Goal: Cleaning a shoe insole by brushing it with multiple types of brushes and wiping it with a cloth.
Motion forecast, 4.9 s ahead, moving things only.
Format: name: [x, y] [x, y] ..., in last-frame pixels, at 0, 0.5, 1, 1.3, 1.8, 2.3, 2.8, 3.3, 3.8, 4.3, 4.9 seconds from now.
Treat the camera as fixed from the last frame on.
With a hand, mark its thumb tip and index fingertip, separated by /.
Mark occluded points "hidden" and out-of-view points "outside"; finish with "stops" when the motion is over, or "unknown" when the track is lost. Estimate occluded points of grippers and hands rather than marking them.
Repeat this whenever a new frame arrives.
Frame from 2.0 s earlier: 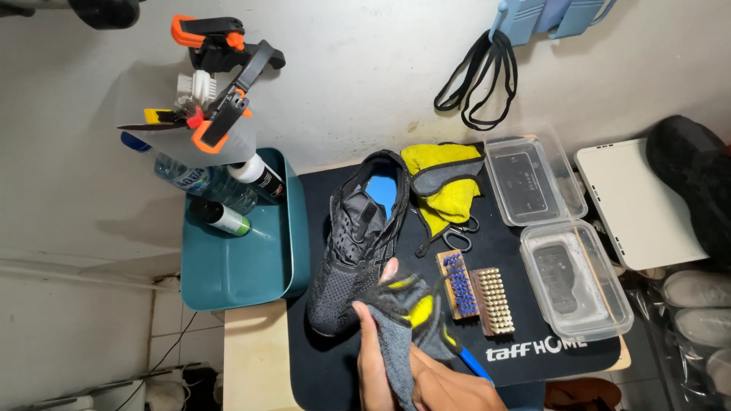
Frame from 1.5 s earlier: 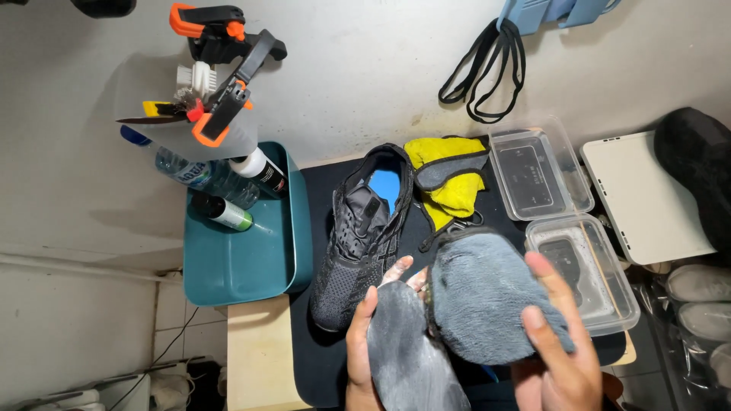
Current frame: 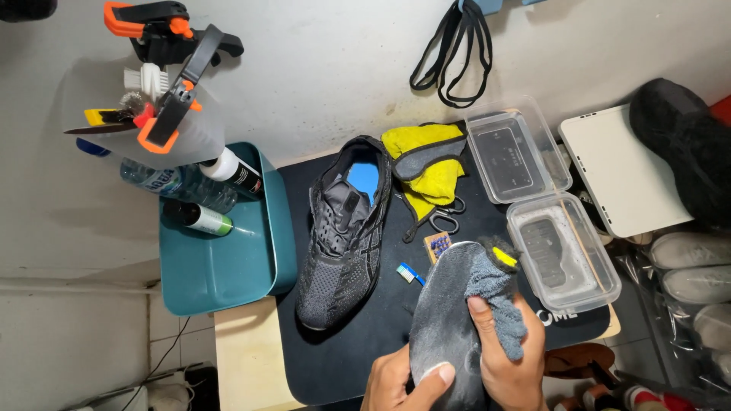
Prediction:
black shoe insole: [445, 329] [434, 365] [458, 352] [448, 343] [425, 343] [442, 374] [468, 364] [408, 317] [410, 331] [400, 325] [399, 320]
grey and yellow microfiber cloth: [496, 295] [456, 291] [495, 265] [529, 242] [520, 256] [467, 305] [523, 268] [461, 315] [476, 304] [467, 315] [448, 314]
left hand: [445, 371]/[430, 382] [429, 375]/[414, 384] [446, 396]/[411, 401] [433, 392]/[419, 388] [409, 387]/[395, 378] [428, 382]/[408, 385] [448, 394]/[421, 396] [416, 341]/[414, 357] [416, 357]/[411, 365] [413, 348]/[401, 360] [411, 354]/[405, 359]
right hand: [478, 302]/[481, 299] [457, 321]/[459, 255] [511, 266]/[483, 280] [548, 259]/[528, 231] [547, 255]/[502, 239] [451, 341]/[444, 281] [514, 268]/[504, 259] [469, 329]/[449, 324] [458, 308]/[458, 289] [440, 321]/[441, 309] [425, 342]/[439, 348]

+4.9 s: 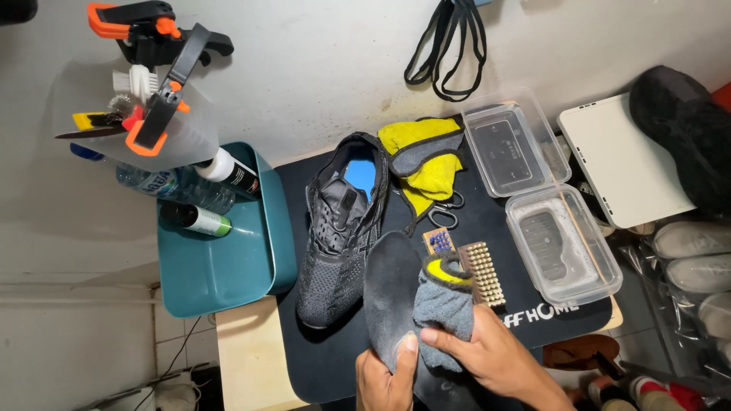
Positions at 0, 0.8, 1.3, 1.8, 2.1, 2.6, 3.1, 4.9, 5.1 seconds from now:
black shoe insole: [397, 314] [430, 333] [393, 306] [396, 316] [415, 320] [433, 271] [409, 303] hidden [421, 287]
grey and yellow microfiber cloth: [445, 306] [499, 278] [454, 309] [518, 292] [514, 318] [440, 317] [416, 369] [432, 328] [425, 366]
left hand: [410, 347]/[404, 352] [427, 359]/[417, 354] [401, 328]/[402, 333] [389, 336]/[383, 321] [403, 344]/[392, 288] [413, 322]/[430, 290] [375, 308]/[449, 305] unknown
right hand: [422, 334]/[437, 340] [469, 282]/[465, 280] [420, 342]/[426, 319] [502, 293]/[462, 285] [519, 328]/[470, 318] [439, 321]/[449, 290] [420, 386]/[417, 365] [441, 370]/[425, 332] [426, 379]/[419, 374]

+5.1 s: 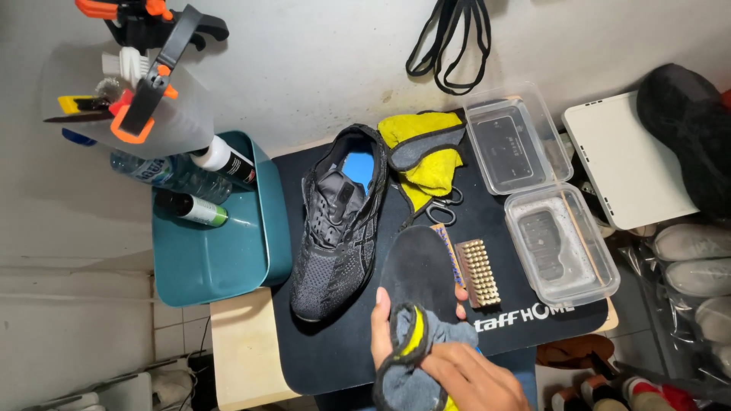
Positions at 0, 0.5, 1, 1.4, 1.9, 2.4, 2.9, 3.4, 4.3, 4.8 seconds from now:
black shoe insole: [419, 280] [434, 260] [386, 309] [419, 340] [401, 312] [437, 352] [442, 368] [420, 321] [426, 372] [385, 296]
grey and yellow microfiber cloth: [420, 358] [436, 310] [427, 391] [434, 307] [484, 377] [453, 276] [444, 281] [538, 261] [425, 303] [424, 361]
left hand: [390, 295]/[433, 381] [408, 315]/[444, 290] [338, 300]/[403, 264] [397, 323]/[434, 290] [353, 296]/[439, 281] [415, 312]/[434, 288] [426, 321]/[449, 301] [412, 339]/[413, 259] [397, 315]/[404, 287] [380, 299]/[395, 246]
right hand: [421, 371]/[414, 366] [428, 338]/[444, 304] [465, 338]/[448, 345] [424, 319]/[434, 293] [506, 398]/[484, 383] [455, 312]/[446, 271] [431, 311]/[442, 273] [550, 263]/[557, 230] [451, 347]/[416, 306] outside/[438, 384]

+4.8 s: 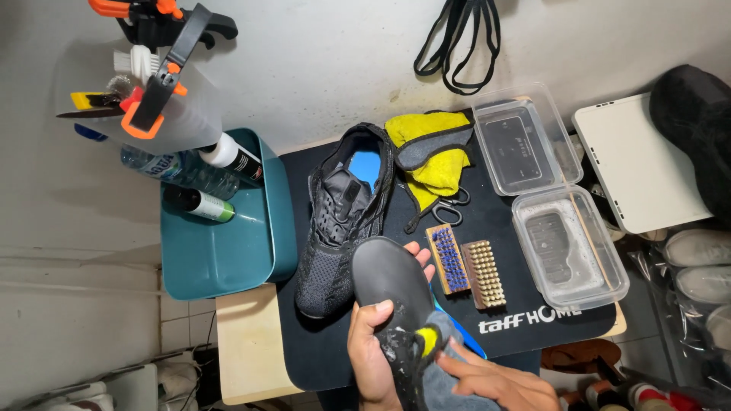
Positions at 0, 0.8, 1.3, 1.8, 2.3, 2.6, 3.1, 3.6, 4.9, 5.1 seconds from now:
black shoe insole: [394, 299] [395, 303] [446, 345] [405, 334] [397, 303] [488, 324] [425, 322] [441, 358] [406, 302] [377, 336]
grey and yellow microfiber cloth: [432, 365] [412, 370] [495, 301] [493, 389] [431, 338] [553, 298] [519, 288] [482, 297] [429, 356] [461, 333]
left hand: [389, 302]/[404, 249] [350, 270]/[375, 227] [422, 285]/[503, 282] [359, 277]/[414, 228] [378, 292]/[415, 263] [407, 311]/[430, 259] [390, 310]/[389, 284] [427, 329]/[457, 281] [371, 309]/[401, 253] [335, 300]/[400, 251]
right hand: outside/[446, 389] outside/[388, 408] [500, 330]/[511, 319] outside/[507, 383] [435, 387]/[421, 325] [522, 314]/[536, 294] [521, 297]/[541, 261] [456, 307]/[476, 285] [415, 384]/[407, 361] [464, 328]/[453, 287]

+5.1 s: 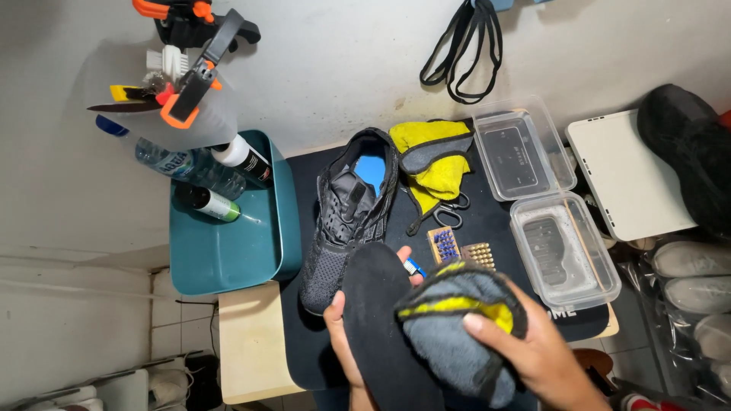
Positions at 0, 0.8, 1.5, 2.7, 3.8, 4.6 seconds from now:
black shoe insole: [383, 329] [385, 354] [415, 354] [417, 342] stops
grey and yellow microfiber cloth: [463, 329] [446, 261] [548, 197] [438, 163] stops
wooden brush with cream bristles: [477, 255] [477, 255] [477, 255] [477, 255] [496, 280] [574, 237]
left hand: [342, 293]/[405, 248] [346, 325]/[460, 282] [376, 332]/[426, 261] [340, 316]/[381, 254] [382, 278]/[414, 258] [380, 284]/[411, 264]
right hand: [467, 321]/[455, 283] [476, 267]/[439, 250] [587, 159]/[553, 144] [440, 259]/[430, 253] [499, 309]/[551, 268] [576, 250]/[591, 200]

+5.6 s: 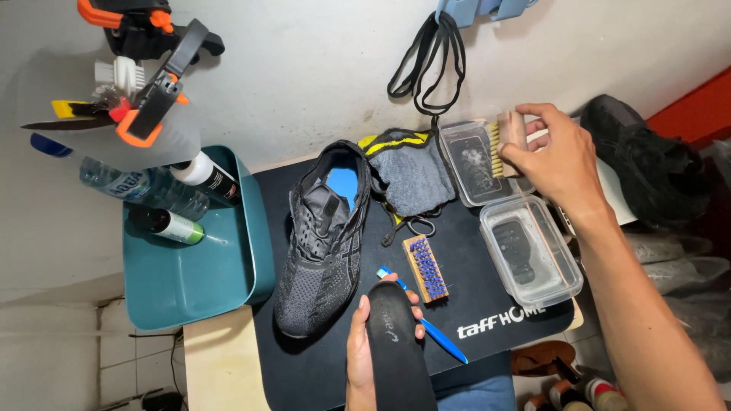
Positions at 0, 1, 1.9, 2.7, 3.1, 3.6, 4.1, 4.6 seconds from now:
black shoe insole: [397, 348] [405, 351] [409, 378] [386, 326] [371, 314] [364, 317] [380, 321] [407, 367]
wooden brush with cream bristles: [507, 145] [412, 299] [402, 312] [392, 343] [384, 363] [383, 358] [397, 339] [413, 313]
left hand: [364, 298]/[395, 279] [384, 300]/[403, 268] [384, 316]/[388, 285] [348, 310]/[381, 276] [333, 302]/[372, 269] [328, 303]/[360, 271] [356, 296]/[378, 269] [384, 311]/[396, 281]
right hand: [505, 151]/[518, 113] [411, 302]/[414, 255] [399, 314]/[403, 272] [387, 351]/[386, 303] [392, 361]/[379, 315] [378, 370]/[373, 328] [396, 355]/[389, 314] [405, 319]/[413, 279]

